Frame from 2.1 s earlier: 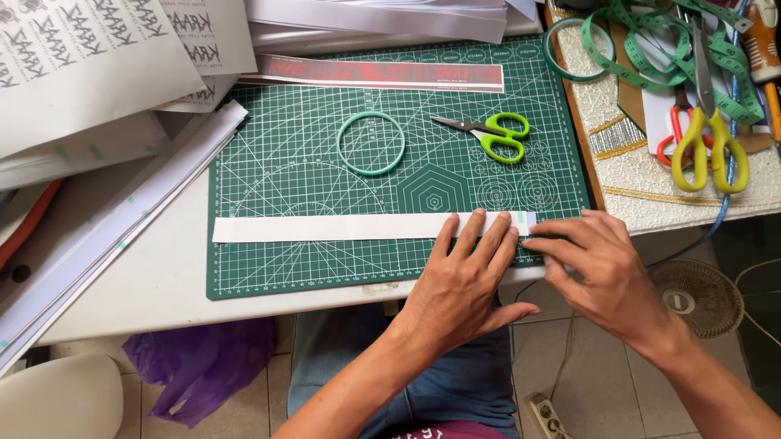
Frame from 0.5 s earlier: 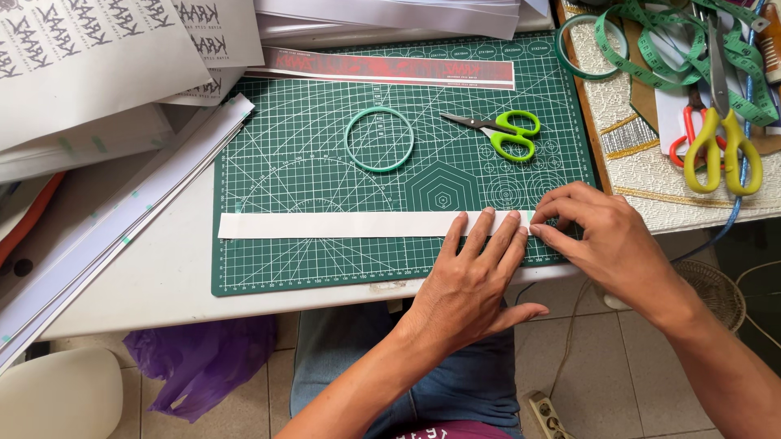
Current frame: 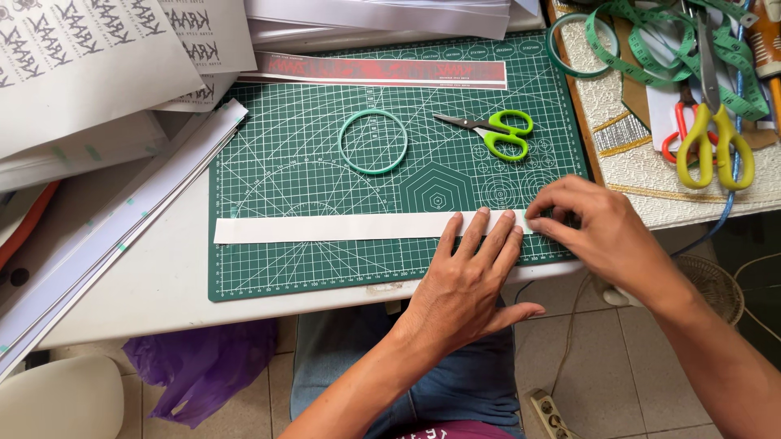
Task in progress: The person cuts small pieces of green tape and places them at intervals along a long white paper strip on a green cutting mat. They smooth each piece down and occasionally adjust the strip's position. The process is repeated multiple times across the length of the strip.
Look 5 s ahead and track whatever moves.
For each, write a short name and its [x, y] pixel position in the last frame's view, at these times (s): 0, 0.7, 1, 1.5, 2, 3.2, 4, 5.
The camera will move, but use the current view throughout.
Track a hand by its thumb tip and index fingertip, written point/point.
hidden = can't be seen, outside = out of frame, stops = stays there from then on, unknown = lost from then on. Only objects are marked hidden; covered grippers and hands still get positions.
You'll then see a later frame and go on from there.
left hand: [544, 314]/[514, 227] [545, 310]/[515, 225] [544, 309]/[515, 224] [543, 314]/[515, 227] [494, 274]/[478, 223] [401, 303]/[370, 234] [400, 301]/[369, 234] [398, 301]/[363, 233]
right hand: [535, 226]/[534, 214] [556, 259]/[538, 233] [555, 268]/[536, 235] [555, 267]/[536, 231] [551, 258]/[538, 233] [401, 230]/[387, 211] [399, 224]/[378, 203] [404, 246]/[376, 223]

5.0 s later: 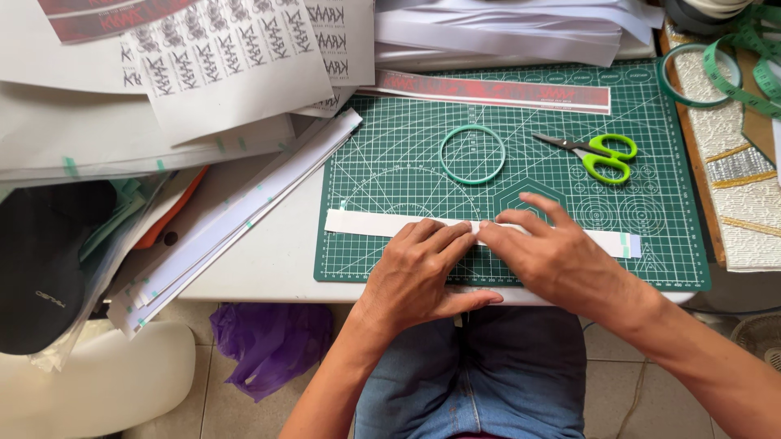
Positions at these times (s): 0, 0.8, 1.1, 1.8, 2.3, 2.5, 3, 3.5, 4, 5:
left hand: [497, 300]/[468, 233] [493, 302]/[468, 241] [494, 305]/[469, 242] [494, 306]/[467, 239] [495, 306]/[467, 241] [493, 305]/[466, 240] [492, 302]/[467, 239] [496, 307]/[471, 240] [481, 290]/[457, 245] [350, 279]/[314, 236]
right hand: [503, 250]/[480, 225] [513, 280]/[488, 252] [494, 270]/[489, 252] [485, 242]/[485, 232] [484, 236]/[485, 222] [495, 250]/[492, 234] [511, 274]/[481, 244] [515, 268]/[487, 240] [510, 262]/[486, 235] [348, 221]/[331, 201]

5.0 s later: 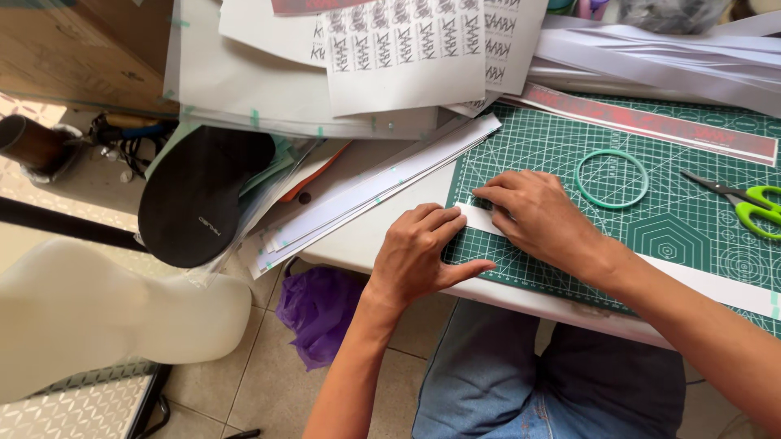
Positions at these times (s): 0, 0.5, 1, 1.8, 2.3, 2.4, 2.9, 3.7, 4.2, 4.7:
left hand: [490, 267]/[460, 221] [489, 270]/[456, 223] [489, 270]/[456, 222] [490, 272]/[448, 228] [494, 275]/[453, 221] [494, 274]/[454, 221] [490, 274]/[456, 223] [477, 274]/[451, 224] stops
right hand: [491, 214]/[477, 193] [481, 214]/[470, 200] [477, 207]/[461, 190] [478, 222]/[451, 192] [485, 220]/[466, 203] [482, 226]/[465, 212] [498, 234]/[468, 214] [479, 249]/[462, 231] [459, 229]/[464, 225] [461, 221]/[463, 214]

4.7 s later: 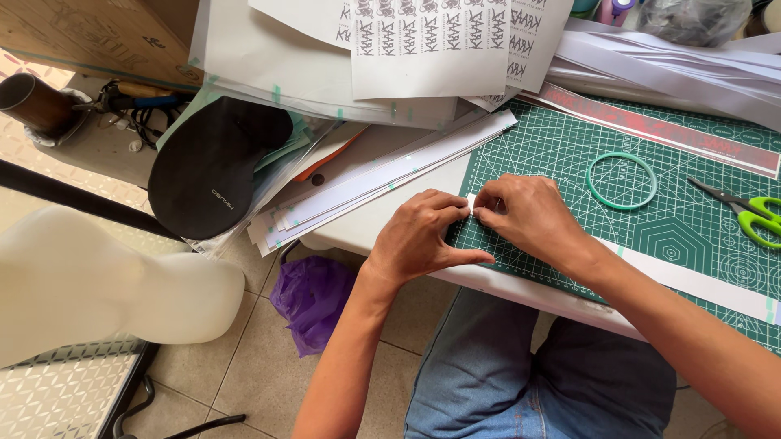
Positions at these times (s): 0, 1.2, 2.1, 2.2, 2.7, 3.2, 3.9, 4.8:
white paper strip with green tape: [620, 254] [620, 254] [620, 254] [620, 254] [620, 254] [620, 254] [620, 254] [634, 286]
left hand: [491, 264]/[466, 213] [494, 267]/[471, 208] [498, 269]/[482, 203] [498, 272]/[483, 202] [497, 280]/[482, 206] [499, 284]/[488, 213] [506, 257]/[490, 203] [650, 313]/[668, 265]
right hand: [477, 210]/[479, 203] [481, 206]/[483, 199] [503, 225]/[484, 207] [505, 227]/[485, 210] [510, 223]/[489, 208] [522, 221]/[507, 197] outside outside

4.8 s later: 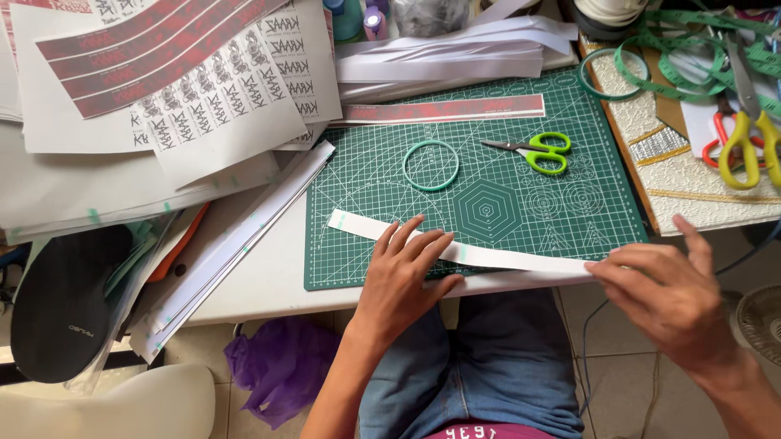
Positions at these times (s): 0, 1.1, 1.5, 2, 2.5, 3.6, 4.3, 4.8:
white paper strip with green tape: [461, 254] [435, 224] [280, 237] [241, 230] [243, 236] stops
red printed paper strip: [433, 111] [433, 111] [433, 111] [433, 111] [433, 111] [433, 111] [438, 108] [391, 204]
left hand: [457, 278]/[448, 234] [284, 308]/[286, 287] [144, 342]/[147, 321] [119, 320]/[119, 311] [131, 327]/[132, 319] [283, 252]/[248, 231] [282, 255]/[254, 229] [454, 265]/[446, 205]
right hand: [605, 287]/[596, 267] [544, 170]/[542, 141] [322, 177]/[316, 147] [264, 163]/[255, 104] [291, 167]/[282, 127] [508, 144]/[516, 135] [519, 114]/[523, 93] [537, 257]/[516, 235]

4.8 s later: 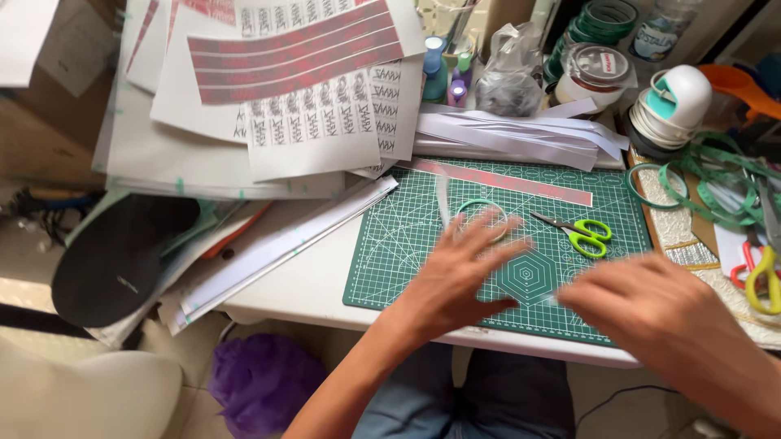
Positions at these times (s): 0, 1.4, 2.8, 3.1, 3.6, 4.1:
red printed paper strip: [461, 241] [478, 268] [497, 273] [499, 276] [492, 276] [492, 276]
left hand: [510, 308]/[519, 252] [414, 282]/[420, 254] [425, 309]/[407, 257] [425, 310]/[406, 258] [419, 309]/[401, 264] [417, 306]/[399, 262]
right hand: [592, 317]/[577, 294] [569, 317]/[567, 277] [597, 322]/[610, 295] [598, 322]/[610, 299] [600, 325]/[613, 300] [616, 240]/[622, 226]

